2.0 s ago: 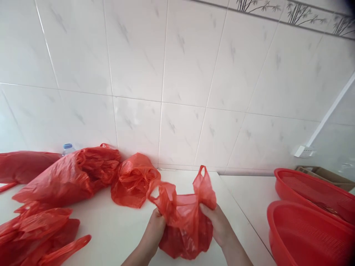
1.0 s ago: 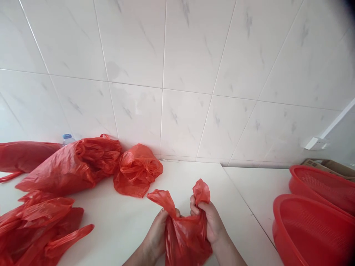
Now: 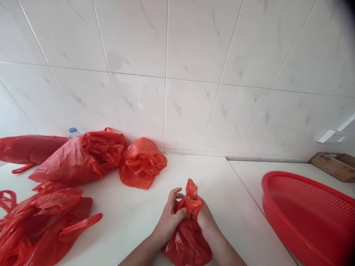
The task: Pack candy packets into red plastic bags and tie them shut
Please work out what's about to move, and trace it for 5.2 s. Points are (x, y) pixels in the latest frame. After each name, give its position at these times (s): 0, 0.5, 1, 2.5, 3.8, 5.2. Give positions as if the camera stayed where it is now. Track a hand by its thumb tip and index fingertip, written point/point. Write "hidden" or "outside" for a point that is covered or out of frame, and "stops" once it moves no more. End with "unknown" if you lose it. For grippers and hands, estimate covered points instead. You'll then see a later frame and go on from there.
red plastic bag of candy: (187, 236) (187, 239) (187, 238) (208, 236) (14, 222) (19, 216)
bunch of empty red plastic bags: (142, 163) (142, 163) (142, 163) (142, 163) (142, 163) (172, 175)
left hand: (187, 207)/(183, 191) (180, 199)/(184, 202) (177, 197)/(180, 200) outside (66, 205)/(52, 199) (177, 187)/(178, 176)
right hand: (185, 198)/(185, 202) (188, 197)/(186, 201) (189, 211)/(185, 199) (210, 188)/(209, 189) (206, 189)/(205, 191) (186, 216)/(182, 211)

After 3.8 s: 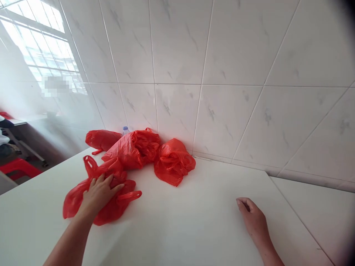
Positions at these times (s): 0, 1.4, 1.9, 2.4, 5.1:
red plastic bag: hidden (211, 230) (224, 209) (223, 198) (216, 217)
bunch of empty red plastic bags: (174, 162) (203, 177) (174, 165) stops
left hand: (121, 183)/(113, 176) (206, 190)/(207, 180) (218, 220)/(211, 188) (196, 196)/(196, 196) (191, 208)/(199, 211)
right hand: (238, 202)/(237, 203) (214, 222)/(211, 216) (223, 199)/(224, 209) (269, 199)/(258, 195) (236, 214)/(226, 204)

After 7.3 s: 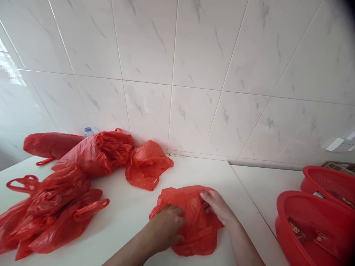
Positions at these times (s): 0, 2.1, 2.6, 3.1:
handful of red candy packets: (305, 233) hidden hidden (283, 190)
left hand: (181, 239)/(183, 235) (178, 238)/(181, 227) (179, 237)/(181, 224) (179, 235)/(184, 228)

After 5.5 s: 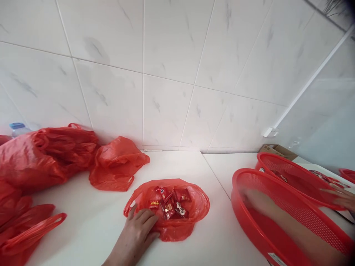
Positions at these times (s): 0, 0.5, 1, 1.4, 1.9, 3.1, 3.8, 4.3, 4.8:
red plastic bag: (169, 208) (167, 211) (171, 214) (169, 200) (169, 193) (167, 216) (170, 217) (166, 211) (169, 208)
left hand: (157, 231)/(161, 220) (142, 211)/(130, 193) (139, 190)/(136, 198) (126, 147)/(124, 153) (150, 152)/(150, 159) (162, 185)/(158, 194) (164, 196)/(165, 199) (153, 219)/(147, 191) (164, 208)/(168, 210)

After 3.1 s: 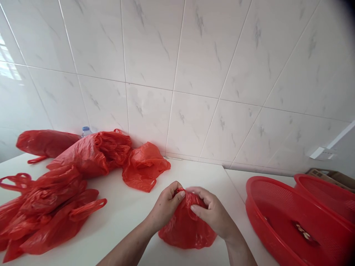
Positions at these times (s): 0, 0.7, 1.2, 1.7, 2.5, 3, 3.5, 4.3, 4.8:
red plastic bag: (187, 223) (190, 226) (186, 218) (188, 216) (188, 220) (183, 230) (95, 214) (43, 216) (43, 216)
bunch of empty red plastic bags: (144, 167) (144, 167) (144, 167) (144, 167) (144, 167) (144, 167) (144, 167) (157, 172) (180, 199)
left hand: (184, 191)/(180, 199) (184, 203)/(186, 206) (174, 223)/(170, 194) (182, 216)/(187, 219) (172, 212)/(179, 216) (181, 255)/(178, 206) (79, 218)/(98, 200) (155, 202)/(160, 197) (170, 248)/(169, 246)
right hand: (194, 202)/(187, 191) (198, 198)/(192, 191) (215, 202)/(216, 187) (186, 214)/(189, 216) (209, 197)/(205, 202) (195, 210)/(190, 210) (190, 213)/(183, 215) (176, 221)/(172, 217) (188, 189)/(193, 182)

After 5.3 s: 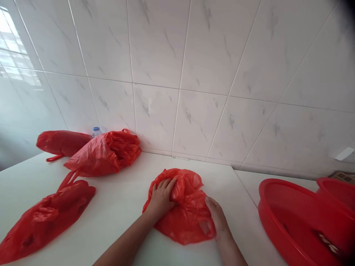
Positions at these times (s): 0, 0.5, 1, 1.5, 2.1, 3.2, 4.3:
bunch of empty red plastic bags: (177, 199) (165, 177) (158, 172) (153, 167) stops
empty red plastic bag: (199, 220) (215, 203) (215, 199) (194, 204) (193, 232) (218, 219) (213, 218)
left hand: (176, 203)/(177, 179) (161, 175)/(158, 170) (171, 187)/(173, 176) (178, 205)/(175, 181) (172, 207)/(176, 206) (193, 228)/(188, 204) (196, 248)/(212, 253)
right hand: (204, 197)/(203, 207) (235, 200)/(226, 197) (241, 202)/(234, 202) (221, 215)/(221, 221) (203, 215)/(204, 220) (202, 223)/(201, 226) unknown

